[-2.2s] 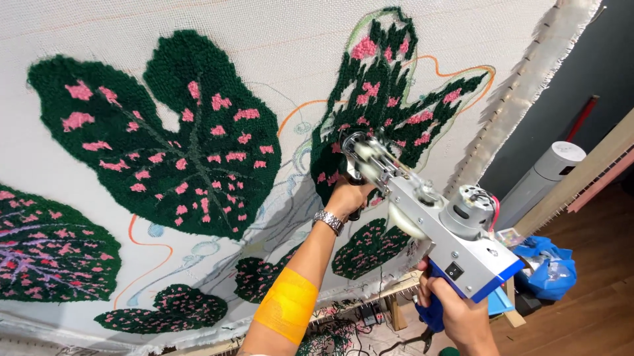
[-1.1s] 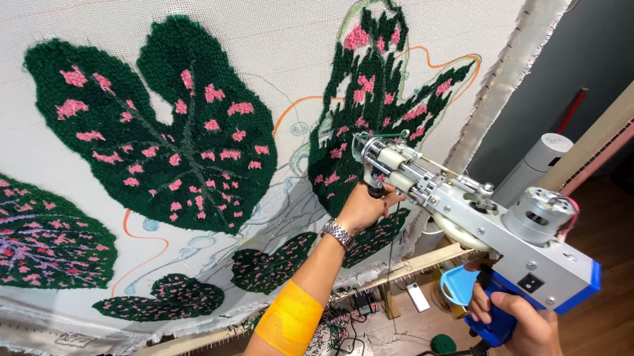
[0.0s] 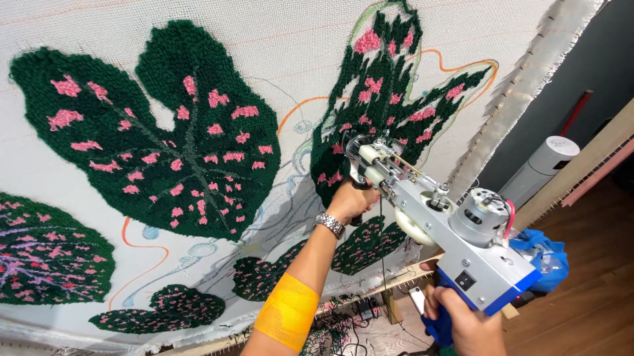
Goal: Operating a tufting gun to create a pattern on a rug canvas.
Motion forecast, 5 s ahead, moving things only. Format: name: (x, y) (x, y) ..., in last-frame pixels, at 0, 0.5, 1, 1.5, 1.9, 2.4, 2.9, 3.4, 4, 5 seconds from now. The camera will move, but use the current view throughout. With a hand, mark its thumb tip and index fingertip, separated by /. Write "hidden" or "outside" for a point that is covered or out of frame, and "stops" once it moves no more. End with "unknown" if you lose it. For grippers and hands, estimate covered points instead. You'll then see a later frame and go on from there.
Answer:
silver and blue tufting gun: (446, 227) (438, 230) (464, 233) (492, 257) (373, 247) (340, 260) (346, 262) (340, 267) stops
left hand: (380, 192)/(375, 196) (369, 191)/(374, 188) (391, 194)/(389, 195) (394, 221)/(389, 216) (305, 245)/(303, 239) (281, 262)/(278, 257) (289, 261)/(286, 256) (282, 262)/(278, 254) (284, 265)/(280, 260) (279, 269)/(274, 263)
right hand: (438, 292)/(430, 267) (428, 291)/(423, 276) (472, 306)/(460, 273) (546, 326)/(496, 283) (430, 175)/(415, 168) (366, 160)/(368, 151) (365, 164)/(368, 156) (364, 164)/(368, 156) (365, 161)/(370, 156) (380, 181)/(379, 178)

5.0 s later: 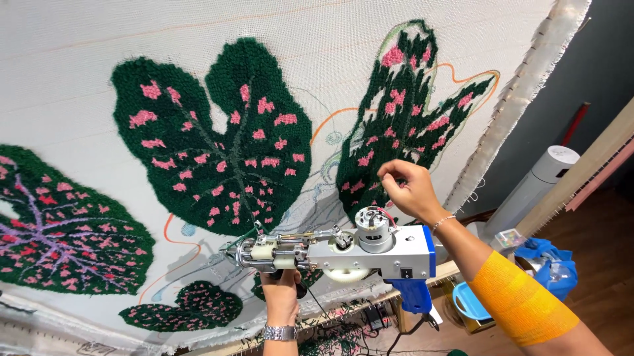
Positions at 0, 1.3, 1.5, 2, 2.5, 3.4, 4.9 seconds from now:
silver and blue tufting gun: (347, 256) (435, 232) (466, 239) (504, 253) (500, 238) (475, 223) (427, 226)
left hand: (291, 260)/(286, 255) (351, 242)/(349, 242) (381, 239)/(381, 244) (415, 244)/(412, 240) (417, 228)/(409, 216) (395, 207)/(391, 203) (364, 181)/(359, 188)
right hand: (386, 175)/(384, 174) (524, 279)/(466, 254) (522, 286)/(488, 271) (548, 292)/(520, 287) (535, 281)/(510, 275) (500, 266)/(493, 261) (417, 272)/(418, 266)

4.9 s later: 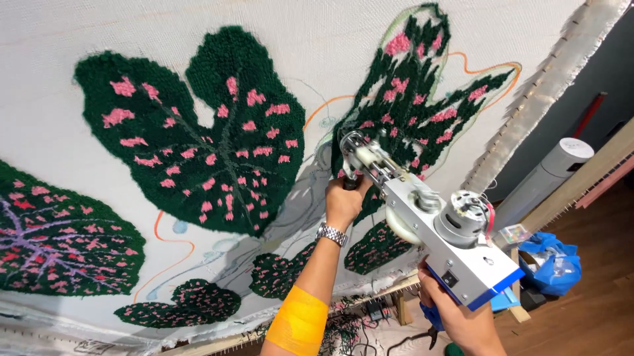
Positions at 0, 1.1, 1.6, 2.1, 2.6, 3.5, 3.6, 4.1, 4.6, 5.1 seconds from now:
silver and blue tufting gun: (434, 227) (469, 219) (505, 245) (482, 240) (461, 229) (446, 224) (446, 223) (455, 216) (499, 226) (492, 234)
left hand: (368, 177)/(362, 183) (393, 181)/(393, 177) (415, 199)/(411, 198) (403, 208)/(403, 210) (393, 200)/(391, 197) (380, 179)/(374, 181) (380, 178)/(373, 180) (387, 166)/(380, 177) (410, 189)/(410, 190) (409, 204)/(411, 203)
right hand: (422, 277)/(423, 270) (463, 275)/(464, 264) (509, 309)/(494, 283) (490, 303)/(486, 293) (467, 291)/(459, 274) (438, 281)/(436, 268) (439, 281)/(437, 267) (447, 273)/(444, 256) (511, 293)/(500, 268) (516, 308)/(499, 279)

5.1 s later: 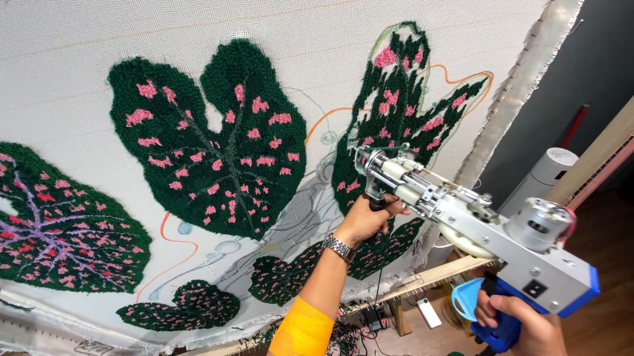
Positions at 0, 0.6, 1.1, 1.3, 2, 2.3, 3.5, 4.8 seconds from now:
silver and blue tufting gun: (477, 232) (460, 228) (424, 224) (424, 224) (433, 220) (434, 212) (474, 234) (437, 220)
left hand: (400, 207)/(403, 206) (392, 208)/(394, 210) (374, 189)/(371, 195) (374, 185)/(371, 190) (379, 176)/(374, 183) (376, 169)/(371, 176) (397, 210)/(401, 209) (377, 183)/(376, 186)
right hand: (501, 301)/(486, 275) (476, 288)/(460, 268) (425, 275)/(420, 263) (424, 276)/(420, 265) (432, 275)/(431, 260) (435, 269)/(432, 254) (494, 293)/(484, 275) (440, 276)/(432, 259)

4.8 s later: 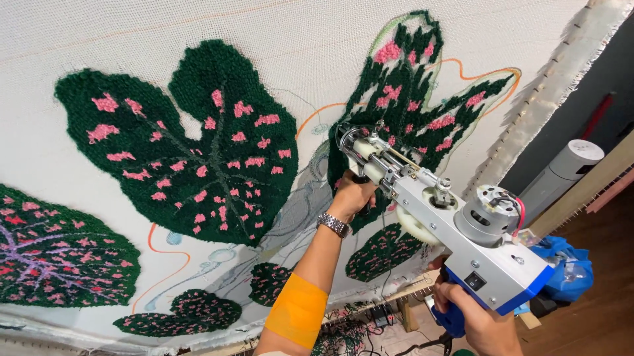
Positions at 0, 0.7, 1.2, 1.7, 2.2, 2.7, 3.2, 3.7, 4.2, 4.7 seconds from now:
silver and blue tufting gun: (444, 222) (438, 219) (445, 211) (514, 237) (492, 249) (472, 239) (433, 230) (436, 230) (448, 229) (514, 255)
left hand: (379, 180)/(378, 183) (376, 177)/(374, 175) (384, 163)/(383, 164) (414, 193)/(417, 199) (405, 211)/(409, 213) (398, 213)/(401, 214) (377, 191)/(372, 202) (379, 184)/(375, 185) (384, 184)/(379, 186) (421, 208)/(422, 211)
right hand: (445, 287)/(437, 267) (442, 285)/(437, 263) (449, 279)/(443, 263) (528, 315)/(513, 275) (513, 322)/(499, 291) (488, 310)/(478, 292) (435, 291)/(432, 276) (435, 294)/(430, 277) (449, 294)/(443, 276) (530, 335)/(511, 288)

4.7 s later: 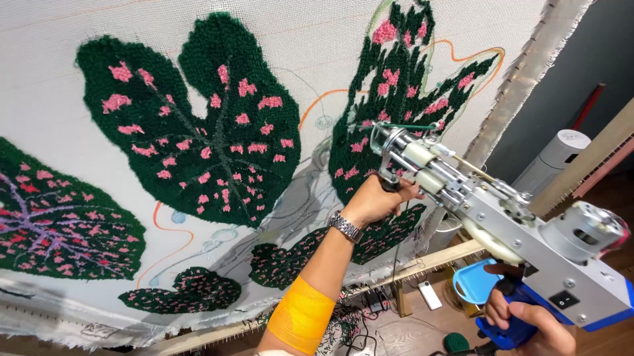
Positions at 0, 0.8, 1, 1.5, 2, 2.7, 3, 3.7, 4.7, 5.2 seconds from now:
silver and blue tufting gun: (505, 232) (515, 230) (515, 230) (506, 229) (492, 229) (489, 239) (485, 231) (496, 227) (466, 214) (445, 211)
left hand: (417, 189)/(418, 192) (338, 130)/(334, 125) (346, 141)/(338, 133) (351, 151)/(338, 146) (336, 145)/(334, 144) (348, 173)/(344, 176) (402, 221)/(395, 194) (408, 205)/(407, 207) (398, 189)/(393, 187) (385, 176)/(381, 182)
right hand: (519, 308)/(502, 265) (530, 318)/(505, 276) (529, 318)/(503, 275) (522, 310)/(500, 274) (511, 310)/(488, 275) (511, 315)/(485, 278) (518, 306)/(483, 272) (529, 300)/(493, 266) (473, 275)/(457, 254) (435, 262)/(432, 255)

